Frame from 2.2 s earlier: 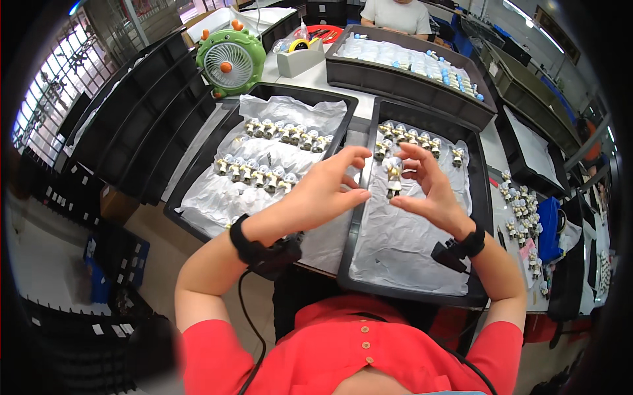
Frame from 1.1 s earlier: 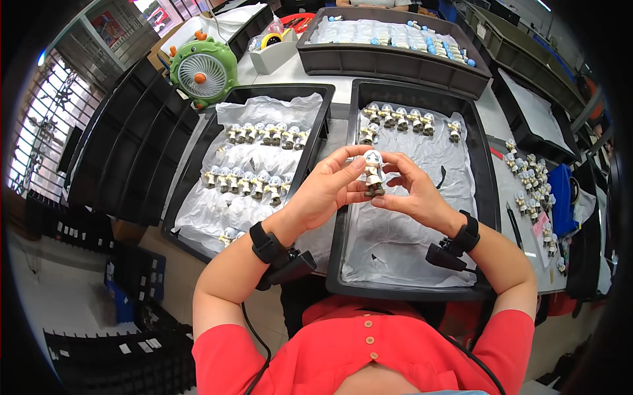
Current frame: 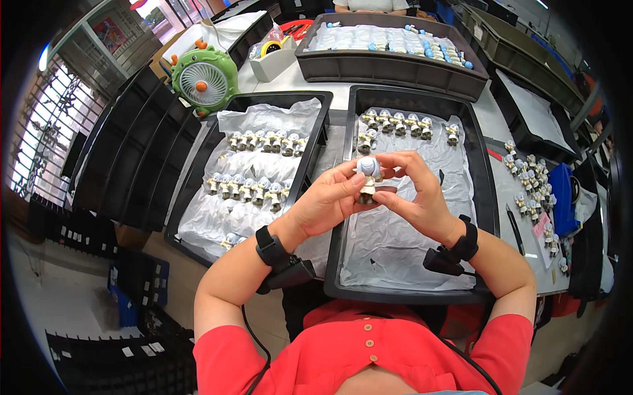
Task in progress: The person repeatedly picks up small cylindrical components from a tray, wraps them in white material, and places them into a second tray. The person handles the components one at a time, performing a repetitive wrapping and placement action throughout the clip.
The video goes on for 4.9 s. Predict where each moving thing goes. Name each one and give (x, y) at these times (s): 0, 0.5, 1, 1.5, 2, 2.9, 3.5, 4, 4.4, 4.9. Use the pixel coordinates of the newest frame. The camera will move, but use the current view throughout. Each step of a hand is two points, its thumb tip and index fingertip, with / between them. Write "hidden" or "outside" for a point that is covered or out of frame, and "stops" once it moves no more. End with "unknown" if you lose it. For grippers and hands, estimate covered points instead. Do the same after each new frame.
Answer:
small white and gold figurine: (368, 180) (366, 175) (366, 172) (369, 172) (209, 225) (217, 239) stops
small white and gold figurine: (367, 140) (367, 140) (367, 140) (367, 140) (367, 140) (371, 139) (366, 172) (366, 183) (362, 170) (366, 168)
left hand: (363, 170)/(384, 160) (351, 159)/(377, 157) (349, 159)/(370, 151) (372, 177)/(375, 144) (213, 224)/(207, 207) (224, 224)/(223, 208) (352, 178)/(348, 149) (364, 171)/(359, 160) (355, 167)/(354, 147) (360, 180)/(359, 134)
right hand: (380, 197)/(381, 159) (390, 174)/(388, 161) (376, 193)/(378, 182) (382, 195)/(379, 178) (381, 201)/(373, 183) (368, 151)/(374, 125) (372, 197)/(372, 131) (372, 206)/(370, 141) (387, 170)/(370, 177) (381, 183)/(373, 178)

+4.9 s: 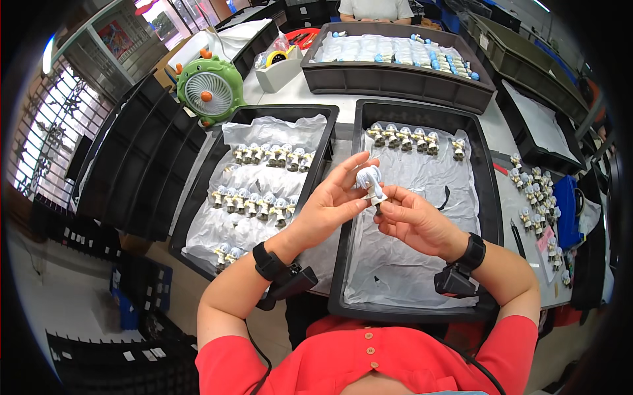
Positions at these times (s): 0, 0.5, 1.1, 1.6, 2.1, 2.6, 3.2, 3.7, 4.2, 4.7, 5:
small white and gold figurine: (373, 188) (370, 192) (365, 188) (364, 194) (370, 198) (401, 199) (355, 187) (217, 239) (222, 247) (213, 250) (213, 250)
left hand: (367, 200)/(366, 153) (371, 198)/(377, 167) (357, 178)/(366, 164) (366, 195)/(371, 159) (370, 206)/(374, 156) (385, 225)/(393, 177) (365, 194)/(360, 166) (219, 246)/(211, 228) (217, 251)/(213, 240) (233, 238)/(233, 222) (325, 236)/(334, 214)
right hand: (387, 203)/(379, 197) (381, 211)/(386, 198) (392, 189)/(380, 193) (383, 210)/(379, 195) (382, 207)/(378, 193) (388, 203)/(379, 197) (389, 206)/(379, 205) (383, 215)/(376, 212) (393, 178)/(389, 172) (401, 146)/(399, 125) (397, 143)/(395, 123)

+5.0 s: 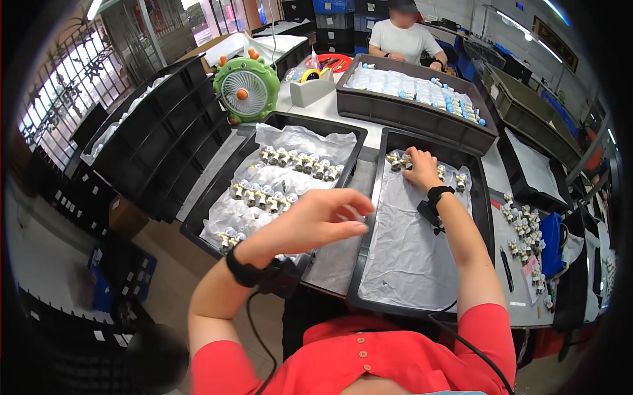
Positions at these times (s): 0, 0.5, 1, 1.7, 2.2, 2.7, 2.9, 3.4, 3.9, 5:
small white and gold figurine: (408, 163) (402, 179) (389, 202) (385, 203) (387, 200) (388, 199) stops
left hand: (361, 228)/(368, 213) (387, 184)/(382, 160) (381, 189)/(388, 184) (381, 191)/(383, 185) (376, 183)/(386, 176) (377, 184)/(384, 175) (375, 181)/(383, 173) (383, 190)/(387, 174) (392, 202)/(388, 175) (386, 199)/(394, 175)
right hand: (408, 171)/(409, 154) (412, 188)/(407, 172) (401, 209)/(394, 192) (397, 217)/(391, 199) (401, 210)/(390, 204) (402, 207)/(386, 211) (404, 206)/(390, 210) (401, 208)/(393, 205) (394, 226)/(405, 212) (393, 224)/(404, 204)

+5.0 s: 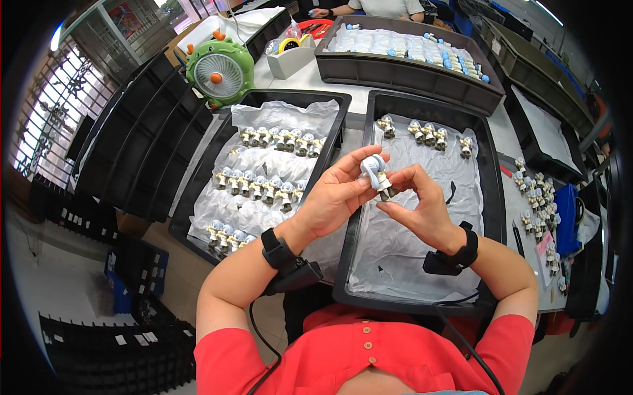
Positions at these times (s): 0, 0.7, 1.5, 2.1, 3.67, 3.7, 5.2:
small white and gold figurine: (378, 177) (356, 158) (213, 214) (209, 221) stops
left hand: (370, 177)/(379, 146) (355, 158)/(353, 133) (213, 219)/(209, 208) (213, 221)/(207, 212) (227, 234)/(233, 226) (227, 234)/(233, 226) (223, 236)/(186, 233)
right hand: (384, 204)/(395, 181) (387, 195)/(379, 181) (386, 214)/(380, 203) (375, 236)/(369, 226) (387, 240)/(377, 232) (387, 239)/(377, 231) (375, 218)/(369, 212)

